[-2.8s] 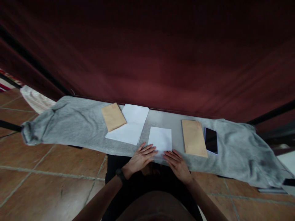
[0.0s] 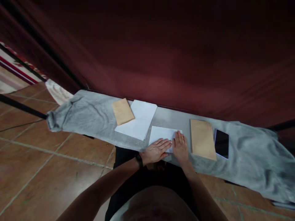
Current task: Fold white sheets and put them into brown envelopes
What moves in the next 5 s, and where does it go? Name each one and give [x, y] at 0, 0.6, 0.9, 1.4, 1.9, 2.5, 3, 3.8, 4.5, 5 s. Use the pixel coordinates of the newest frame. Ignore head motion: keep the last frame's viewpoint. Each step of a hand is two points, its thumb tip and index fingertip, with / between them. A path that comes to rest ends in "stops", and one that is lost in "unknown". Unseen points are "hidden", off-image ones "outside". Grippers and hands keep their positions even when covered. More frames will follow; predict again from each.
folded white paper sheet: [166, 140] [166, 140] [166, 140] [166, 140] [165, 141] [177, 132] [168, 146] [171, 138] stops
left hand: [168, 155]/[172, 146] [168, 162]/[170, 149] [166, 161]/[168, 146] [160, 136]/[162, 129] [164, 133]/[166, 132] [163, 127]/[168, 130] [154, 150]/[164, 148] [159, 140]/[159, 141] [159, 138]/[159, 134] [159, 138]/[158, 134]
right hand: [173, 141]/[175, 132] [169, 148]/[172, 137] [171, 149]/[175, 139] [173, 154]/[178, 144] [177, 156]/[180, 145] [191, 150]/[185, 142] [181, 162]/[171, 152] [179, 149]/[178, 148] [178, 146]/[183, 138] [178, 147]/[181, 139]

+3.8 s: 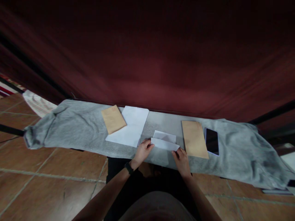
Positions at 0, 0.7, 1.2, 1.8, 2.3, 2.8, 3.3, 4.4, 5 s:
left hand: [153, 145]/[153, 146] [153, 143]/[152, 139] [153, 143]/[152, 139] [153, 143]/[153, 139] [153, 146]/[156, 142] [164, 151]/[167, 142] [164, 148]/[161, 137] [158, 143]/[157, 134] [159, 147]/[159, 138]
right hand: [173, 152]/[172, 151] [172, 149]/[176, 140] [173, 150]/[175, 142] [159, 149]/[159, 141] [166, 150]/[167, 141] [167, 151]/[167, 141] [168, 151]/[172, 141] [163, 144]/[167, 136] [169, 146]/[174, 138]

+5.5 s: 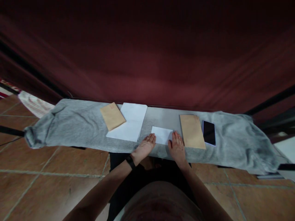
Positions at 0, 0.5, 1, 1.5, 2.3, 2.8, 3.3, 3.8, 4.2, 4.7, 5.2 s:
left hand: [151, 144]/[158, 138] [152, 137]/[155, 138] [152, 132]/[150, 128] [152, 136]/[155, 130] [155, 139]/[152, 130] [158, 148]/[159, 138] [155, 147]/[157, 137] [162, 142]/[162, 133] [159, 138]/[155, 130] unknown
right hand: [170, 142]/[172, 133] [169, 143]/[168, 136] [171, 132]/[170, 134] [167, 135]/[167, 128] [166, 140]/[169, 131] [167, 140]/[169, 131] [160, 142]/[162, 133] [164, 142]/[166, 133] [167, 144]/[171, 135] [145, 142]/[142, 136] [151, 141]/[148, 134]

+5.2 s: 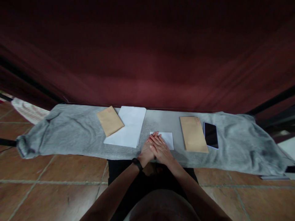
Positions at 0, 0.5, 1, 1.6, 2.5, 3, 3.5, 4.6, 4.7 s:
folded white paper sheet: [162, 141] [162, 141] [162, 141] [162, 141] [162, 129] [159, 142] stops
right hand: [151, 147]/[148, 139] [165, 142]/[167, 133] [167, 147]/[166, 138] [166, 155]/[172, 144] [177, 151]/[179, 141] [166, 148]/[164, 139] [161, 142]/[161, 133] [164, 144]/[167, 134] [165, 145]/[168, 135]

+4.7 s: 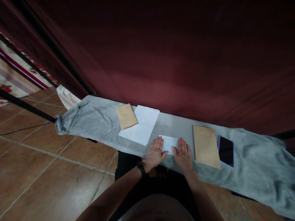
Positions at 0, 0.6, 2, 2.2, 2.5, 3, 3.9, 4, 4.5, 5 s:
left hand: [167, 153]/[164, 140] [167, 148]/[168, 139] [164, 150]/[164, 140] [161, 149]/[161, 139] [160, 150]/[161, 140] [167, 159]/[167, 147] [169, 149]/[169, 139] [169, 150]/[169, 140] [165, 153]/[168, 145] [166, 149]/[168, 141]
right hand: [174, 149]/[179, 140] [170, 146]/[171, 138] [172, 151]/[177, 142] [174, 153]/[180, 143] [174, 154]/[181, 144] [177, 157]/[183, 148] [173, 161]/[177, 150] [175, 158]/[177, 148] [177, 139]/[175, 136] [169, 145]/[167, 138]

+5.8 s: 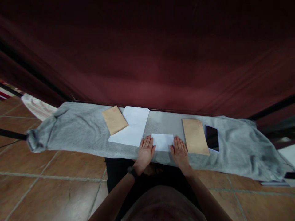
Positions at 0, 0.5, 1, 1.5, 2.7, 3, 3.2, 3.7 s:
folded white paper sheet: [162, 142] [162, 142] [161, 140] [163, 140] [163, 140] [163, 140] [163, 141] [171, 145]
left hand: [154, 147]/[154, 139] [151, 150]/[157, 146] [152, 135]/[150, 137] [153, 141]/[154, 134] [167, 145]/[167, 136] [162, 137]/[164, 131] [161, 135]/[164, 134] [165, 143]/[169, 147]
right hand: [171, 148]/[175, 138] [170, 152]/[170, 142] [172, 141]/[171, 141] [174, 138]/[174, 133] [171, 149]/[173, 139] [171, 150]/[174, 140] [172, 151]/[173, 141] [186, 146]/[176, 142]

